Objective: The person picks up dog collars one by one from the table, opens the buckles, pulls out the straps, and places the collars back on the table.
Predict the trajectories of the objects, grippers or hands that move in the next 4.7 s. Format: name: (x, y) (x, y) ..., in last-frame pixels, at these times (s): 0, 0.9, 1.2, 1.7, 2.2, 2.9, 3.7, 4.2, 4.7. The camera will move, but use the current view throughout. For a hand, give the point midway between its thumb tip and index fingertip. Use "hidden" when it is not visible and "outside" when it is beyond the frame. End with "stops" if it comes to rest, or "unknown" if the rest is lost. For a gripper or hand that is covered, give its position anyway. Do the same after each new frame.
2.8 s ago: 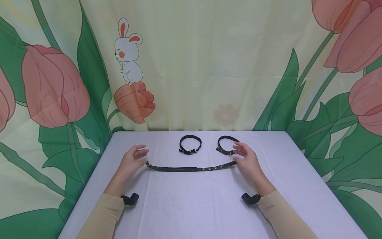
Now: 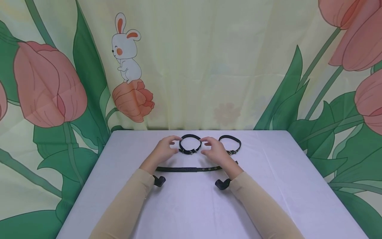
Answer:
black dog collar with metal buckle: (190, 135) (190, 135) (190, 135) (190, 136) (190, 138) (190, 142) (190, 145) (190, 146) (190, 151)
left hand: (182, 145) (185, 147) (185, 149) (187, 151) (187, 152) (188, 148) (188, 146) stops
right hand: (203, 146) (199, 147) (198, 148) (196, 151) (195, 152) (195, 148) (196, 145) stops

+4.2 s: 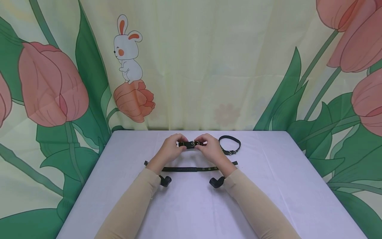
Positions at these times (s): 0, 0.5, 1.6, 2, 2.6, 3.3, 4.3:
black dog collar with metal buckle: (190, 146) (190, 151) (190, 156) (189, 154) (190, 158) stops

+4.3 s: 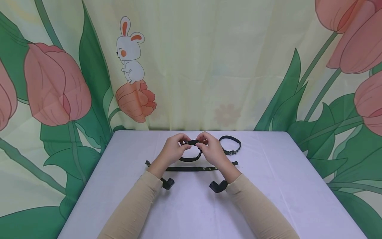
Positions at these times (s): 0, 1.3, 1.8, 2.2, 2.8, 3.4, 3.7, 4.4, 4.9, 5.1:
black dog collar with metal buckle: (190, 159) (189, 163) (189, 163) (189, 164) (190, 166) (191, 167) stops

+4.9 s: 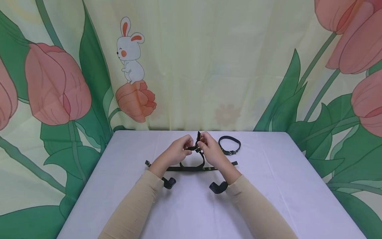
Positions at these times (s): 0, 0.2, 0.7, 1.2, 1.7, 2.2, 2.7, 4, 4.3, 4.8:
left hand: (194, 150) (195, 149) (194, 150) (194, 148) (193, 147) (192, 146) (190, 146) (186, 143) (187, 144) (190, 147)
right hand: (199, 141) (199, 141) (199, 140) (198, 141) (198, 145) (200, 146) (200, 148) (204, 147) (201, 147) (198, 146)

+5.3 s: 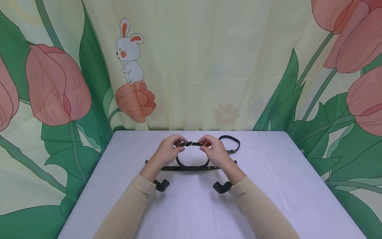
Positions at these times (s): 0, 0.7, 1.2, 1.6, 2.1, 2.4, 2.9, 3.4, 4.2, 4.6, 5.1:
black dog collar with metal buckle: (192, 168) (191, 168) (190, 170) (188, 170) (186, 174) (185, 175) (185, 177) (186, 178) (187, 177) stops
left hand: (187, 145) (180, 144) (173, 146) (170, 148) (165, 150) (161, 152) (157, 154) (155, 162) (150, 165) stops
right hand: (200, 146) (206, 146) (210, 145) (212, 146) (216, 145) (218, 145) (222, 149) (227, 155) (232, 163) (234, 168) (236, 169)

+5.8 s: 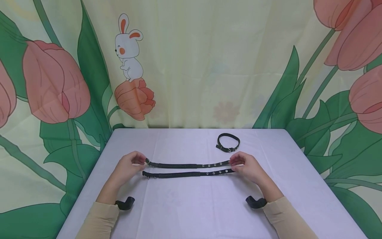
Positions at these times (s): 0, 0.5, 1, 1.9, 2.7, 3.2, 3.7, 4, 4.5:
left hand: (146, 163) (152, 157) (165, 150) (195, 146) (209, 144) (216, 143) (220, 144) (221, 144) (224, 145)
right hand: (233, 164) (235, 159) (238, 157) (240, 150) (241, 147) (240, 147) (238, 148) (237, 148) (235, 149)

